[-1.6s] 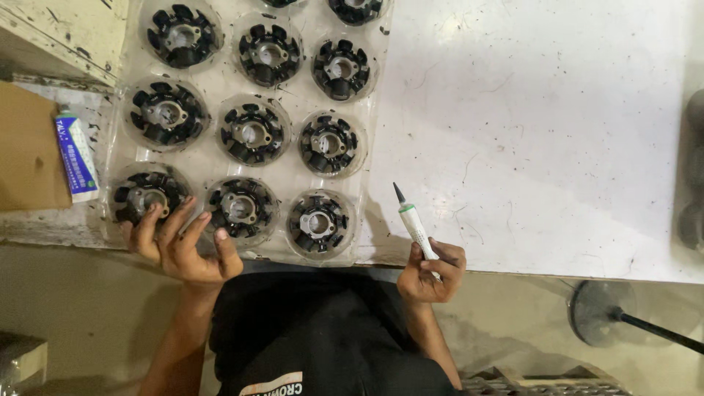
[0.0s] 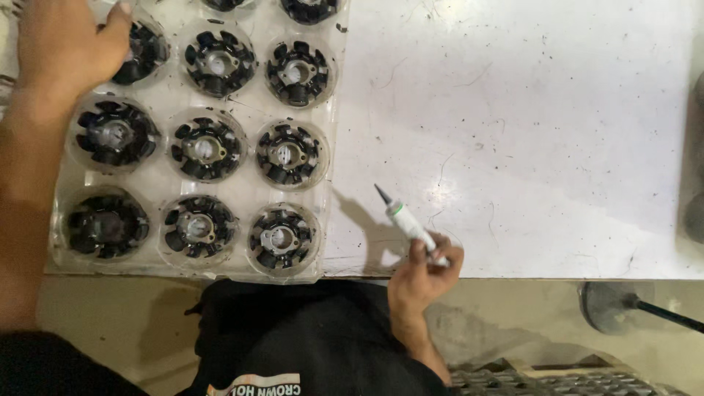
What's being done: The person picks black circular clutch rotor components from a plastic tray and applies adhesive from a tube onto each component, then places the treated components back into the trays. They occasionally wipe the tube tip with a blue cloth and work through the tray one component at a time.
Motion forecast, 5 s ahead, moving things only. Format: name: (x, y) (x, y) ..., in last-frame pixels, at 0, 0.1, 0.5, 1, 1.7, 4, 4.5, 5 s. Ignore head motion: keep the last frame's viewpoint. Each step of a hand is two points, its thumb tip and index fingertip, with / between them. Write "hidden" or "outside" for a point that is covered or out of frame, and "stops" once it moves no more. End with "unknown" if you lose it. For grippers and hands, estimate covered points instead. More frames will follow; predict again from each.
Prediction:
white and blue adhesive tube: (410, 225) (406, 203) (345, 174) (365, 146) (653, 178) (531, 268) (520, 271) (525, 268)
clear plastic tray full of rotors: hidden (211, 118) (214, 126) (247, 133) (528, 152) (560, 163) stops
right hand: (418, 237)/(431, 250) (416, 218)/(428, 225) (363, 180)/(373, 180) (385, 166)/(397, 165) (670, 169)/(686, 168) (525, 274)/(532, 300) (513, 278)/(514, 304) (516, 276)/(519, 302)

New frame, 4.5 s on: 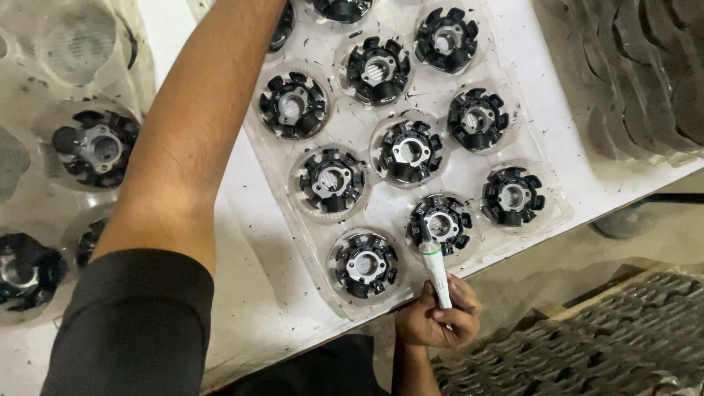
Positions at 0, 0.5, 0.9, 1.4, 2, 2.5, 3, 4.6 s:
white and blue adhesive tube: (437, 270) (443, 264) (418, 283) (365, 324) outside outside (339, 393) (338, 372)
black circular rotor: hidden (287, 37) (192, 339) outside outside outside outside outside
right hand: (429, 283)/(445, 308) (436, 276)/(449, 303) (401, 317)/(444, 323) (354, 360)/(403, 365) outside outside (359, 394)/outside outside

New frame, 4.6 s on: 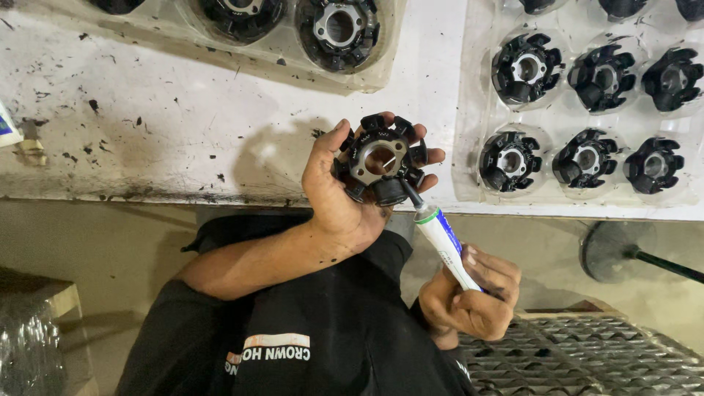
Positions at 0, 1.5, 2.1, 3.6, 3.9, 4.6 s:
white and blue adhesive tube: (442, 239) (659, 121) (654, 73) hidden hidden outside
black circular rotor: (381, 160) hidden outside hidden hidden hidden
left hand: (338, 124)/(390, 122) outside (681, 62)/(659, 63) unknown
right hand: (456, 263)/(463, 292) (673, 159)/(699, 181) (680, 115)/(649, 132) outside outside outside

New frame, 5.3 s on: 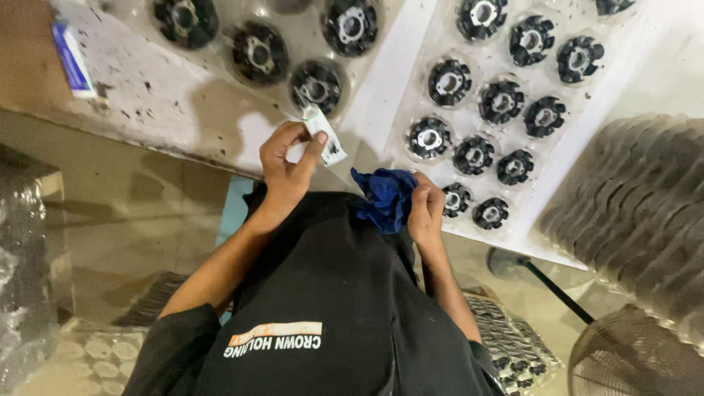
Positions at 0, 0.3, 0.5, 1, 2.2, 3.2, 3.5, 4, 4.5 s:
white and blue adhesive tube: (322, 134) (322, 114) (325, 131) (296, 159) (254, 168) (348, 231) (326, 217) (319, 204) (307, 208)
blue cloth: (385, 198) (362, 155) (366, 143) (339, 167) (322, 162) (317, 162) (312, 160) (308, 158) (306, 155)
left hand: (335, 113)/(330, 105) (330, 124)/(322, 113) (331, 146)/(323, 132) (302, 170)/(296, 166) (258, 175)/(259, 163) (314, 199)/(315, 196) (304, 193)/(299, 178) (299, 205)/(308, 185) (298, 185)/(300, 179)
right hand: (418, 163)/(397, 178) (357, 166)/(379, 156) (337, 170)/(347, 162) (336, 189)/(346, 186) (323, 210)/(345, 202) (333, 234)/(343, 222) (318, 221)/(328, 206) (312, 207)/(319, 194) (291, 221)/(306, 198)

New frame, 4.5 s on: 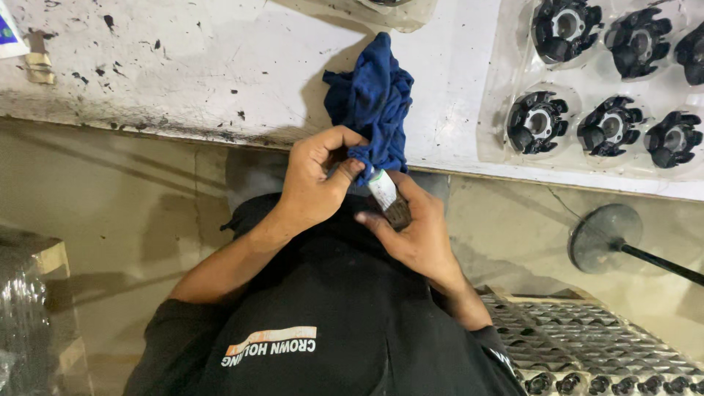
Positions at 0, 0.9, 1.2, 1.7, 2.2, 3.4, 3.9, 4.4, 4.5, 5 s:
white and blue adhesive tube: (384, 191) (364, 177) (361, 187) (349, 192) (348, 189) (341, 190) stops
blue cloth: (372, 105) (329, 111) (333, 120) (328, 108) (329, 105) (325, 103) stops
left hand: (362, 161)/(365, 148) (324, 162)/(313, 159) (333, 178)/(327, 173) (323, 147)/(321, 134) (327, 142)/(323, 130) (321, 140)/(318, 133) (319, 138)/(316, 131) (315, 137)/(311, 131) (313, 139)/(309, 132) (306, 137)/(304, 130)
right hand: (363, 217)/(379, 176) (409, 178)/(397, 171) (390, 190)/(395, 174) (368, 220)/(376, 189) (354, 217)/(346, 226) (338, 222)/(337, 223) (345, 210)/(338, 221) (362, 200)/(341, 209) (350, 215)/(339, 214) (343, 219)/(334, 217)

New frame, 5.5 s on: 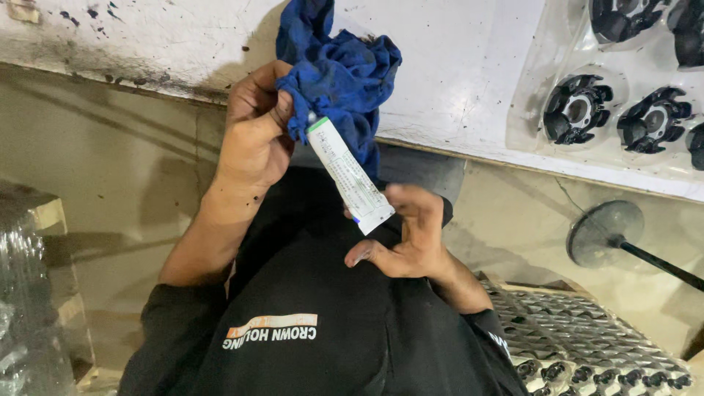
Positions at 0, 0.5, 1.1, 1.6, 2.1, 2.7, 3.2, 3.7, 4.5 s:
white and blue adhesive tube: (345, 173) (355, 175) (357, 157) (359, 174) (369, 199) (346, 188) (331, 157) (337, 155) (362, 146)
blue cloth: (336, 77) (343, 74) (343, 70) (343, 77) (347, 75) (341, 80) (309, 69) stops
left hand: (290, 93)/(299, 83) (306, 83)/(314, 67) (315, 86)/(322, 82) (326, 98)/(334, 82) (344, 103)/(355, 100) (314, 94)/(322, 70) (275, 120)/(277, 95) (302, 129)/(279, 125) (298, 105)/(289, 102)
right hand: (355, 248)/(385, 187) (376, 245)/(369, 236) (370, 208)/(366, 206) (370, 232)/(370, 223) (366, 280)/(361, 259) (345, 266)/(341, 238) (345, 198)/(348, 152) (354, 175)/(351, 151) (383, 162)/(389, 155)

